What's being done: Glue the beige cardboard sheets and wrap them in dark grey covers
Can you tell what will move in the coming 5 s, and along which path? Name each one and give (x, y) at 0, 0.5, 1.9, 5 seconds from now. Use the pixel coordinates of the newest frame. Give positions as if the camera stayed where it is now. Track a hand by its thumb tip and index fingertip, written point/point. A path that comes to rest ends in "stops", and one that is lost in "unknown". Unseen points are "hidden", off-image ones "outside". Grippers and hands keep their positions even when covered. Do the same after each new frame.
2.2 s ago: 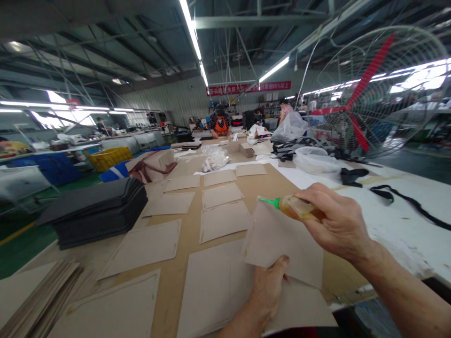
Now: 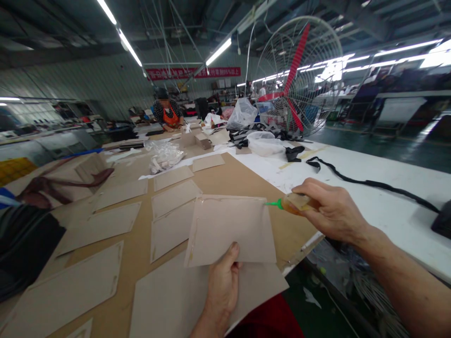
glue bottle with green nozzle: (297, 204) (304, 228) (315, 241) (311, 224)
beige cardboard sheet: (231, 230) (230, 229) (231, 227) (225, 176)
beige cardboard sheet: (250, 285) (250, 285) (250, 285) (242, 271)
left hand: (240, 243)/(235, 240) (238, 242)/(232, 236) (237, 242)/(233, 238) (187, 336)/(206, 302)
right hand: (298, 206)/(294, 202) (303, 225)/(298, 221) (321, 244)/(309, 236) (310, 219)/(316, 215)

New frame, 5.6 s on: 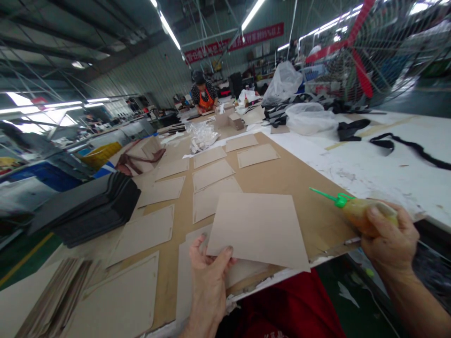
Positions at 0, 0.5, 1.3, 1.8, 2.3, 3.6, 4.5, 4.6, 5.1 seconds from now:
glue bottle with green nozzle: (365, 214) (337, 212) (282, 208) (275, 208) (265, 228) (284, 183) (285, 169) (288, 173) (306, 168)
beige cardboard sheet: (258, 228) (230, 180) (266, 184) (272, 193) (272, 193) (274, 203) stops
left hand: (230, 246)/(208, 237) (223, 218)/(214, 217) (251, 210)/(248, 207) (259, 210)/(258, 205) (261, 212)/(262, 209) (263, 212)/(260, 206) stops

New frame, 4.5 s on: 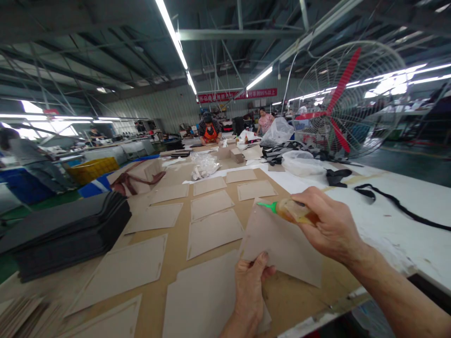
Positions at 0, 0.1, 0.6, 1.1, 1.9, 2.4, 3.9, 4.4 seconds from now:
glue bottle with green nozzle: (293, 211) (296, 215) (310, 213) (323, 218) (358, 226) (364, 241) (370, 290) (369, 274)
beige cardboard sheet: (280, 242) (282, 242) (280, 240) (280, 238) (274, 236) (273, 236) (267, 233) (271, 234)
left hand: (268, 252)/(263, 244) (268, 252)/(264, 244) (267, 252)/(262, 245) (268, 252)/(260, 246) (264, 251)/(253, 243) (262, 251)/(252, 245) (257, 247)/(248, 243) (260, 249)/(250, 246)
right hand: (302, 214)/(292, 202) (302, 214)/(292, 203) (310, 211)/(305, 204) (329, 219)/(322, 210) (364, 227)/(355, 217) (362, 243)/(357, 236) (382, 293)/(364, 281) (372, 272)/(360, 261)

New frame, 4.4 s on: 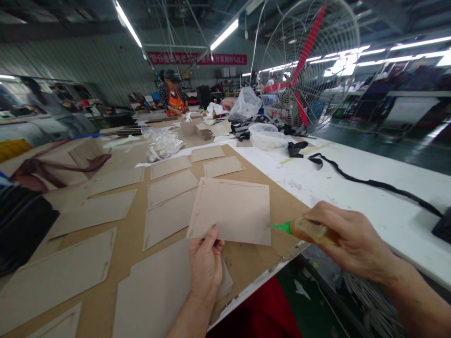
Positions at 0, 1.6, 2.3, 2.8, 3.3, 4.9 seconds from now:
glue bottle with green nozzle: (310, 230) hidden hidden (229, 286) (216, 279) (232, 255)
beige cardboard sheet: (231, 210) (242, 186) (231, 197) stops
beige cardboard sheet: (166, 289) (166, 289) (166, 289) (170, 295) (158, 298) (180, 238)
left hand: (220, 227)/(211, 225) (232, 191)/(232, 191) (169, 284)/(167, 283) outside outside (195, 255)/(191, 251)

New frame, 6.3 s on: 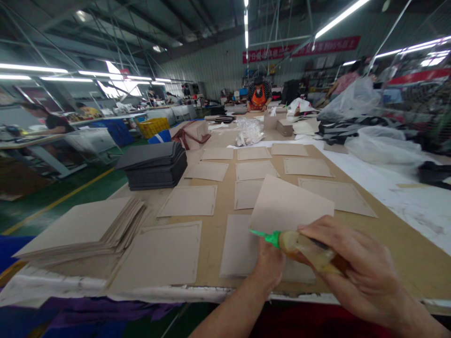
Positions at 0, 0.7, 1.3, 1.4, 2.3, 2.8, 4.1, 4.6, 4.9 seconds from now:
glue bottle with green nozzle: (306, 251) (307, 239) (328, 203) (335, 196) (359, 203) (354, 198) (422, 233) (422, 246) (420, 257)
beige cardboard sheet: (293, 211) (295, 210) (296, 222) (296, 222) (296, 219) (296, 220) (291, 214) (294, 216) (289, 214)
right hand: (317, 248)/(299, 234) (318, 237)/(302, 222) (331, 204)/(326, 188) (335, 203)/(332, 185) (363, 207)/(351, 195) (366, 205)/(358, 188) (418, 235)/(410, 223) (428, 247)/(411, 229) (427, 257)/(409, 238)

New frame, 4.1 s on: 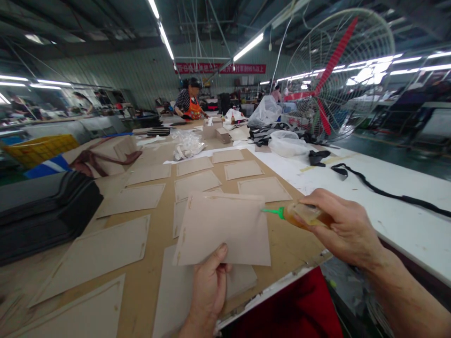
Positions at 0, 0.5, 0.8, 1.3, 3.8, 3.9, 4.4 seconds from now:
glue bottle with green nozzle: (303, 215) (305, 226) (306, 235) (309, 254) (248, 290) (248, 290) (257, 279)
beige cardboard sheet: (223, 229) (225, 230) (222, 230) (221, 228) (282, 231) stops
beige cardboard sheet: (190, 284) (190, 284) (190, 284) (190, 284) (208, 267) (208, 265) (200, 262)
left hand: (228, 246)/(219, 240) (229, 246)/(218, 237) (226, 246)/(215, 238) (224, 245)/(212, 236) (174, 319)/(170, 296) (170, 320)/(171, 297) (134, 314)/(113, 304)
right hand: (302, 218)/(296, 210) (309, 224)/(298, 214) (309, 233)/(298, 223) (312, 254)/(301, 245) (244, 280)/(244, 264) (243, 281)/(243, 265) (252, 268)/(243, 255)

